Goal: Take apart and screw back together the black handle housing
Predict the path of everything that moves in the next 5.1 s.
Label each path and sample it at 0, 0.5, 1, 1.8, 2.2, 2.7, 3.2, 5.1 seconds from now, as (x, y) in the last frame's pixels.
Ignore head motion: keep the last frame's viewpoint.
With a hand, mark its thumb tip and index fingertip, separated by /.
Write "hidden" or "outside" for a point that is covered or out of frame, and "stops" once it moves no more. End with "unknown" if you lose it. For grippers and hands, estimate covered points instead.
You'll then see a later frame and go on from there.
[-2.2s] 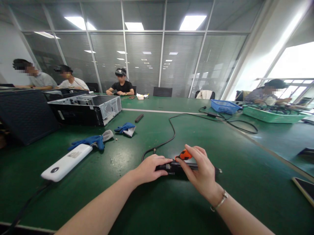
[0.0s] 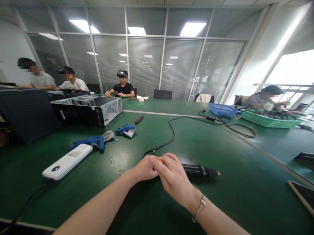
orange and black hand screwdriver: (159, 160) (157, 169) hidden hidden (166, 187) (159, 200) (170, 204) (170, 204)
black handle housing cover: (188, 170) (191, 169) (191, 169) (189, 169) (182, 168) (180, 168) (179, 169) hidden
corded electric screwdriver body: (197, 173) (197, 172) (197, 172) (196, 172) (193, 173) (189, 173) (183, 173) hidden
right hand: (161, 168)/(147, 158) (160, 167)/(148, 158) (160, 169)/(147, 159) (161, 167)/(149, 158) (163, 196)/(153, 196) (162, 215)/(146, 208) (188, 177)/(182, 163) unknown

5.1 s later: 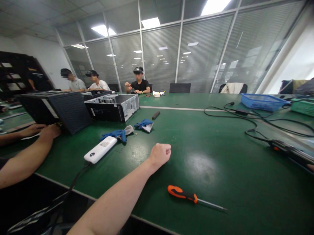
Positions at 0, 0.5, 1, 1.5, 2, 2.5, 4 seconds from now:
black handle housing cover: hidden hidden (234, 148) (197, 169) (200, 172) (200, 172) (194, 156)
corded electric screwdriver body: hidden (288, 151) (288, 151) (288, 151) (288, 151) (258, 148) (203, 159)
left hand: (166, 152)/(164, 155) (165, 143)/(156, 145) (148, 129)/(148, 141) (145, 129)/(146, 141) (143, 129)/(148, 140) (164, 133)/(161, 140) (177, 157)/(180, 150)

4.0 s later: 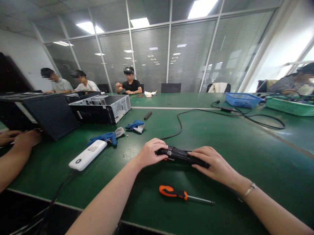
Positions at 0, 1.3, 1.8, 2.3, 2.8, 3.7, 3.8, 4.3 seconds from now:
orange and black hand screwdriver: (181, 195) (181, 195) (181, 195) (181, 195) (181, 195) (181, 195) (178, 193) (196, 150)
black handle housing cover: (183, 155) (178, 152) (179, 150) (179, 150) (179, 152) (180, 153) stops
corded electric screwdriver body: (185, 160) (178, 158) (177, 157) (180, 157) (177, 159) (184, 158) (184, 157) (180, 160)
left hand: (167, 157)/(169, 150) (163, 155)/(166, 147) (163, 151)/(167, 143) (163, 152)/(166, 144) (164, 155)/(167, 148) (167, 159)/(167, 150) (167, 159)/(168, 150) (169, 162)/(173, 151)
right hand: (196, 164)/(188, 154) (191, 157)/(184, 150) (191, 156)/(184, 147) (192, 155)/(185, 148) (191, 156)/(186, 150) (179, 189)/(172, 173) (175, 202)/(168, 188) (194, 155)/(213, 138)

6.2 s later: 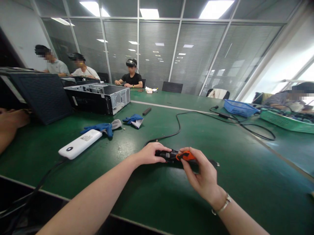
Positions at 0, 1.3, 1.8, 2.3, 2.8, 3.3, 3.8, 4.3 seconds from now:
orange and black hand screwdriver: (184, 155) (184, 157) (192, 148) (178, 134) (182, 133) (183, 136) stops
black handle housing cover: (171, 156) (171, 155) (177, 155) (178, 155) (174, 155) (176, 156) (176, 155) (173, 154)
left hand: (166, 162)/(172, 151) (166, 163)/(172, 151) (166, 162)/(172, 150) (165, 162)/(171, 150) (165, 163)/(171, 151) (165, 162)/(171, 150) (165, 162)/(171, 148) (164, 162)/(167, 145)
right hand: (185, 162)/(189, 150) (183, 162)/(190, 148) (189, 154)/(204, 140) (177, 136)/(179, 121) (178, 139)/(187, 122) (180, 139)/(183, 125) (181, 139)/(184, 124) (179, 142)/(184, 125)

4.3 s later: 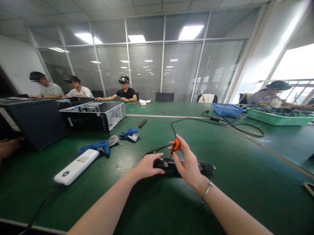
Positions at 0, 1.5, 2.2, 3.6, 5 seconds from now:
orange and black hand screwdriver: (175, 147) (161, 165) (159, 164) hidden (169, 162)
black handle housing cover: (172, 165) (191, 167) (190, 165) (187, 165) (198, 166)
corded electric screwdriver body: (177, 170) (196, 170) (196, 168) (194, 169) (205, 169)
left hand: (163, 175)/(165, 156) (162, 171)/(165, 165) stops
right hand: (174, 153)/(176, 136) (164, 167)/(156, 158) (164, 167)/(155, 158) (164, 169)/(154, 160) (171, 169)/(168, 151)

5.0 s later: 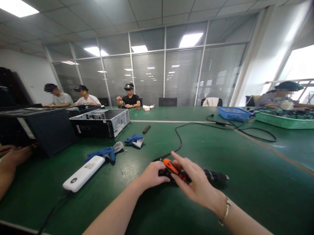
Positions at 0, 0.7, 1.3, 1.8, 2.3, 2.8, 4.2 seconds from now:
orange and black hand screwdriver: (174, 169) (179, 209) (186, 209) stops
black handle housing cover: (205, 174) (187, 173) (186, 168) (251, 155) (276, 159) (241, 155) (184, 181)
corded electric screwdriver body: (212, 177) (196, 176) (191, 173) (253, 158) (275, 162) (289, 172) (279, 167)
left hand: (170, 181)/(172, 172) (170, 182)/(173, 167) (167, 176)/(170, 159) (166, 176)/(169, 169) (166, 174)/(169, 170) (166, 174)/(169, 170) (171, 191)/(173, 176)
right hand: (177, 177)/(172, 158) (184, 209)/(175, 192) (199, 175)/(192, 165) (258, 162)/(262, 164) (284, 162)/(289, 169) (252, 163)/(256, 164) (278, 169)/(292, 171)

